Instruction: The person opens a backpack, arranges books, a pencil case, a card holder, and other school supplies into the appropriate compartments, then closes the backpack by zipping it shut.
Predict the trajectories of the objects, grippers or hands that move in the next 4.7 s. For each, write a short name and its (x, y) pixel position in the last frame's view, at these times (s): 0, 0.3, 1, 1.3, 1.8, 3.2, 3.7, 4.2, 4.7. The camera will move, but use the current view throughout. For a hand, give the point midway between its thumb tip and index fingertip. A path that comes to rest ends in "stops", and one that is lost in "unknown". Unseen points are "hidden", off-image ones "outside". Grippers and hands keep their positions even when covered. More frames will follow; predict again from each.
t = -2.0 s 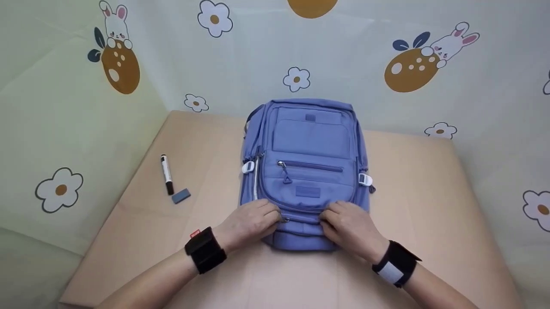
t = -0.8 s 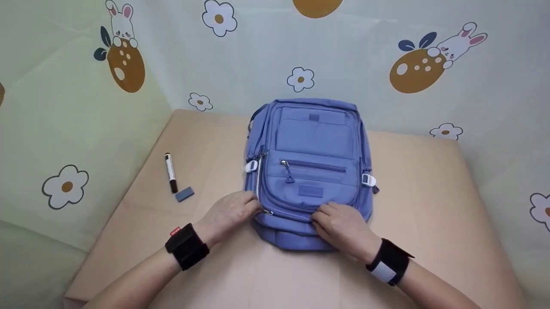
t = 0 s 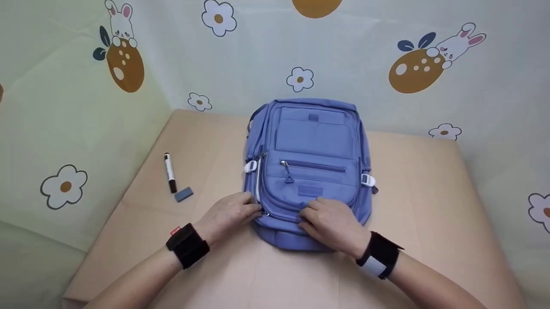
left hand: (256, 215) (257, 214) (248, 190) (247, 185) (246, 186) (249, 151) (249, 150) (253, 152) (259, 156)
right hand: (297, 223) (287, 222) (291, 219) (291, 219) (273, 210) (267, 205) (264, 205) (281, 205) (327, 199)

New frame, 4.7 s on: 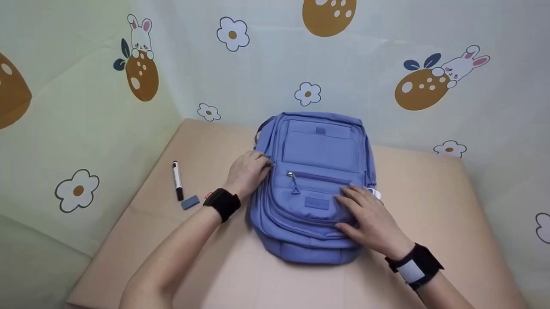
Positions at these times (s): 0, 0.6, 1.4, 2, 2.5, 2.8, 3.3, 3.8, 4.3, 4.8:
left hand: (267, 167) (265, 171) (261, 185) (262, 186) (262, 193) (264, 203) (269, 212) (283, 220) (280, 222) (295, 226)
right hand: (333, 212) (318, 213) (322, 213) (351, 223) (350, 221) (350, 221) (350, 221) (350, 221) (363, 213) (358, 211)

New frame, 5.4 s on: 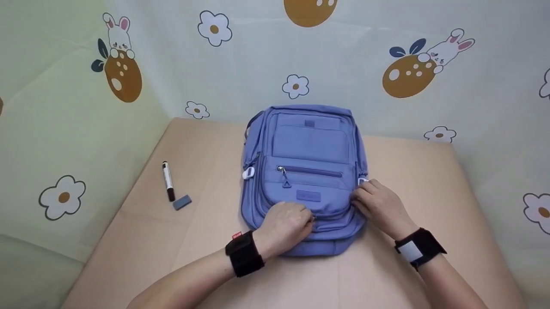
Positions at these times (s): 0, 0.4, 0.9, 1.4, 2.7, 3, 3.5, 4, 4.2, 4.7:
left hand: (306, 224) (286, 211) (272, 209) (271, 210) (271, 210) (271, 210) (282, 211) (319, 215) (314, 214) (311, 214)
right hand: (349, 201) (350, 202) (351, 202) (340, 208) (331, 224) (347, 220) (348, 218) (347, 219) (346, 219) (353, 214)

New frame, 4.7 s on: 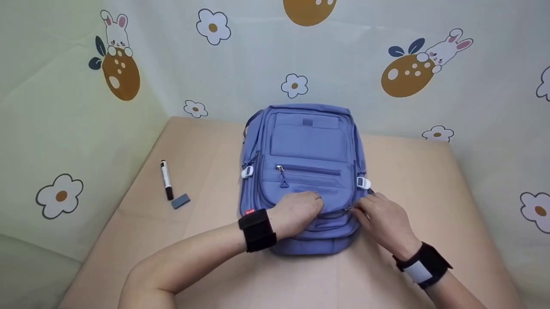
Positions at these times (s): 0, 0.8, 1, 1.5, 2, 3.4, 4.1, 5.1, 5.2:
small blue eraser: (180, 201) (180, 201) (180, 201) (180, 201) (180, 201) (180, 201) hidden (241, 194) (263, 192)
left hand: (310, 213) (310, 216) (310, 217) (312, 217) (319, 201) (277, 150) (181, 200) (239, 197) (259, 195)
right hand: (352, 213) (360, 179) (359, 171) (358, 171) (347, 188) (338, 163) (336, 164) (341, 165) (342, 165)

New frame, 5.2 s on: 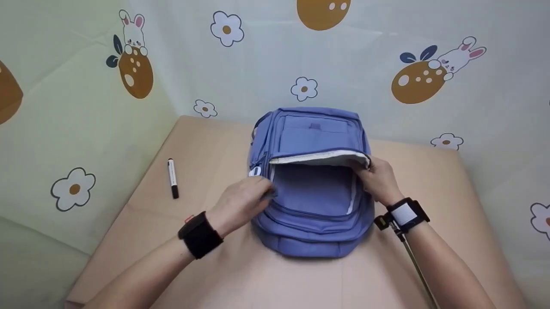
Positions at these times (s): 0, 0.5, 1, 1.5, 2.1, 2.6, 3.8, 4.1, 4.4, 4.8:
small blue eraser: (271, 193) (332, 198) (328, 198) stops
white marker with black cap: (173, 179) (173, 179) (173, 179) (173, 179) (173, 179) (176, 187) (237, 179) (296, 183) (307, 170) (311, 165)
left hand: (267, 196) (324, 200) (324, 201) (319, 197) (234, 172) (177, 172) (222, 189) (275, 188) (290, 181) (297, 177)

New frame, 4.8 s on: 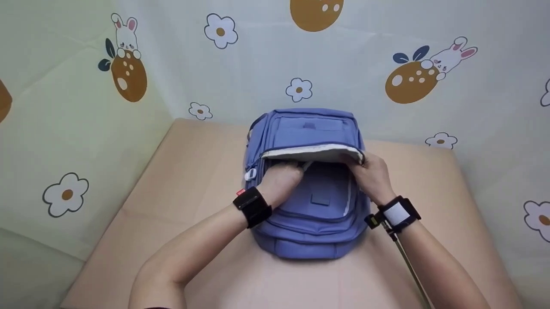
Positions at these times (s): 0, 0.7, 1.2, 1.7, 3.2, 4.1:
white marker with black cap: (306, 167) (296, 178) hidden hidden hidden hidden
left hand: (292, 178) (260, 170) (269, 190) (268, 202) (334, 186) (329, 185)
right hand: (343, 162) (340, 167) (347, 187) (348, 212) (355, 175) (357, 200)

